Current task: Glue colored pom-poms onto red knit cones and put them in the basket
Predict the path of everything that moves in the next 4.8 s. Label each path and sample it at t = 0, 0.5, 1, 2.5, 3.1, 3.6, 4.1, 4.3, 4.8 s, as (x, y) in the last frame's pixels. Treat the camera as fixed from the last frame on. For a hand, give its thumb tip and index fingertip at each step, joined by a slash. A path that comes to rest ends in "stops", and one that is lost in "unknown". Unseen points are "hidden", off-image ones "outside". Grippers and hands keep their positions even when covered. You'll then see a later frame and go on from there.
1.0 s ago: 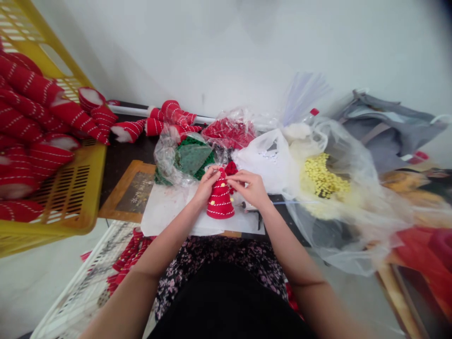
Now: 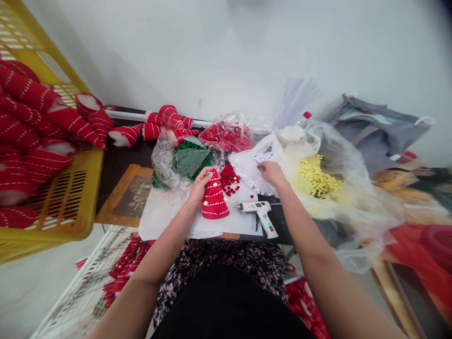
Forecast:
red knit cone: (215, 196) (215, 196) (216, 197) (215, 197) (215, 196) (198, 203) (182, 203) (195, 202) (204, 206)
yellow pom-pom: (215, 185) (216, 184) (217, 184) (216, 185) (216, 184) (192, 189) (175, 190) (190, 189) (201, 192)
white pom-pom: hidden (267, 165) (241, 183) (219, 202) (219, 201) (195, 210) (179, 209) (194, 209) (205, 212)
green pom-pom: hidden hidden hidden hidden hidden hidden (198, 169) (201, 174) (206, 200)
left hand: (215, 173)/(212, 173) (215, 173)/(213, 173) (215, 174)/(214, 173) (215, 174)/(214, 173) (214, 174)/(212, 172) (193, 177)/(192, 176) (177, 178)/(178, 176) (189, 178)/(190, 176) (199, 179)/(199, 180)
right hand: (264, 171)/(258, 168) (268, 167)/(266, 163) (242, 183)/(234, 176) (226, 203)/(218, 202) (232, 193)/(230, 193) (209, 171)/(204, 171) (199, 170)/(195, 167) (204, 177)/(198, 173) (207, 200)/(204, 200)

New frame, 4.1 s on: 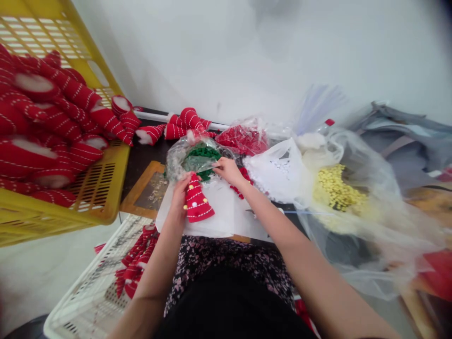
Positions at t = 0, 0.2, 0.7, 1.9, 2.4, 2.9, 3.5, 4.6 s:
red knit cone: (197, 200) (209, 201) (218, 205) (223, 211) (224, 212) (197, 228) (135, 280) hidden
yellow pom-pom: (191, 187) (206, 188) (216, 191) (224, 198) (224, 198) (190, 212) hidden hidden
white pom-pom: (194, 205) (208, 207) (218, 211) (226, 218) (227, 218) (193, 234) hidden hidden
green pom-pom: (213, 169) (217, 174) (221, 199) hidden hidden (197, 219) hidden hidden
left hand: (195, 176)/(195, 175) (206, 176)/(206, 175) (216, 179)/(215, 179) (223, 185)/(221, 183) (224, 186)/(222, 184) (192, 198)/(192, 197) (129, 251)/(128, 247) (218, 241)/(221, 246)
right hand: (214, 170)/(210, 167) (219, 177)/(214, 172) (222, 199)/(219, 199) (228, 188)/(221, 189) (226, 192)/(220, 194) (225, 207)/(224, 213) (204, 248)/(208, 251) (221, 239)/(220, 245)

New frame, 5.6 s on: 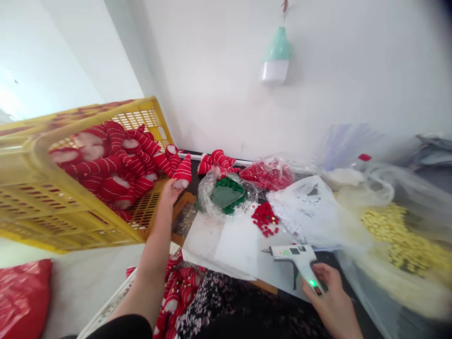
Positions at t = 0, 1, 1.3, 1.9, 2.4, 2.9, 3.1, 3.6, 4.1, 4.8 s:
red knit cone: (183, 173) (262, 231) (261, 232) (258, 231) (261, 231) (261, 231) (261, 232) (259, 228) (261, 233) (261, 233)
white hot glue gun: (300, 261) (303, 253) (307, 256) (314, 264) (304, 278) (303, 279) (304, 279) (311, 280) (301, 272) (314, 271)
left hand: (179, 177)/(178, 177) (264, 225)/(264, 225) (266, 225)/(265, 224) (262, 222)/(258, 218) (266, 224)/(260, 218) (267, 223)/(260, 217) (267, 223)/(260, 217) (262, 218)/(258, 217) (266, 221)/(260, 220) (261, 219)/(260, 219)
right hand: (302, 276)/(313, 268) (286, 260)/(284, 256) unknown

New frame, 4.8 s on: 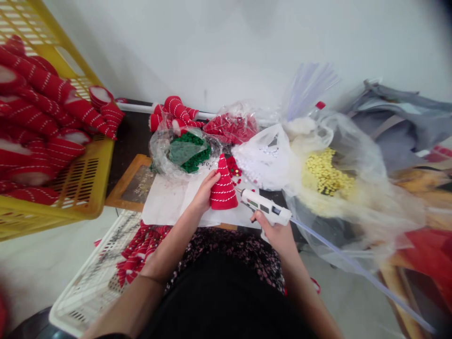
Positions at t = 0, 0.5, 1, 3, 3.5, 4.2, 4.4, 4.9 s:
white hot glue gun: (266, 209) (267, 210) (256, 222) hidden (268, 213) (269, 211) (265, 211) (270, 211)
left hand: (222, 174)/(222, 174) (222, 174)/(223, 172) (230, 177)/(223, 176) (227, 176)/(225, 174) (227, 179)/(227, 174) stops
right hand: (255, 212)/(254, 220) (255, 212)/(257, 226) (246, 221)/(251, 229) unknown

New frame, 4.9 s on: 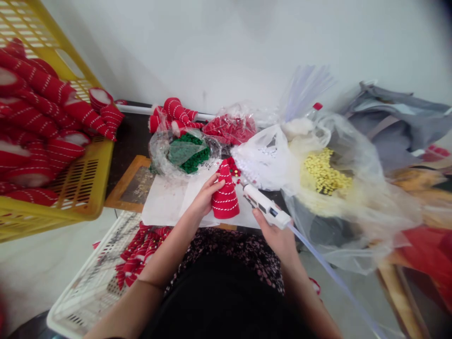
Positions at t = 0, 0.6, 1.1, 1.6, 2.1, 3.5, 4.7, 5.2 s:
red knit cone: (225, 194) (227, 197) (219, 193) (209, 186) (210, 187) (217, 192) (207, 190) (208, 190)
white hot glue gun: (267, 208) (266, 205) (264, 205) (259, 205) (254, 205) stops
left hand: (227, 182)/(225, 177) (232, 186)/(230, 181) (219, 179)/(217, 176) (208, 174)/(205, 172) (211, 175)/(208, 173) (220, 179)/(216, 178) (207, 177)/(204, 177) (207, 178)/(205, 177)
right hand: (253, 209)/(255, 210) (251, 207)/(249, 206) (254, 211)/(255, 217) (258, 196)/(263, 202) (240, 182)/(236, 184) (219, 187)/(215, 189) (237, 173)/(233, 171) (213, 187)/(213, 187)

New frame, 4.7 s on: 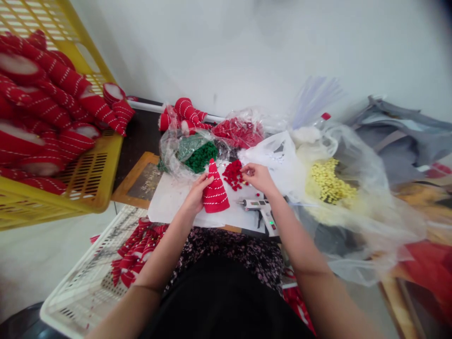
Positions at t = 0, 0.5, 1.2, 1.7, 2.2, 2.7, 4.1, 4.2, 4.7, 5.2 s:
red knit cone: (215, 190) (216, 191) (198, 192) (203, 192) (209, 195) (206, 193) (216, 194) (214, 193) (225, 192) (225, 191)
green pom-pom: hidden (221, 187) (204, 188) (211, 188) (217, 191) (215, 190) (225, 191) (223, 190) (234, 189) (233, 188)
green pom-pom: hidden hidden hidden (213, 171) (210, 175) (207, 175) (218, 177) (216, 175) (228, 174) (227, 174)
yellow pom-pom: hidden hidden hidden hidden hidden hidden (220, 182) (218, 181) (229, 179) (228, 179)
white pom-pom: hidden hidden hidden hidden hidden hidden hidden hidden (251, 182) (236, 192)
left hand: (216, 178)/(212, 177) (217, 178)/(213, 177) (198, 180)/(197, 179) (204, 180)/(202, 179) (210, 182)/(208, 180) (208, 181)/(205, 181) (218, 181)/(214, 180) (218, 181)/(213, 181) (228, 179)/(223, 179) (228, 179)/(224, 178)
right hand: (244, 176)/(239, 173) (222, 188)/(221, 187) (205, 171)/(202, 171) (213, 173)/(208, 173) (212, 177)/(206, 177) (237, 170)/(234, 172) (232, 175)/(228, 176) (262, 164)/(258, 164) (256, 187)/(251, 187) (237, 192)/(236, 193)

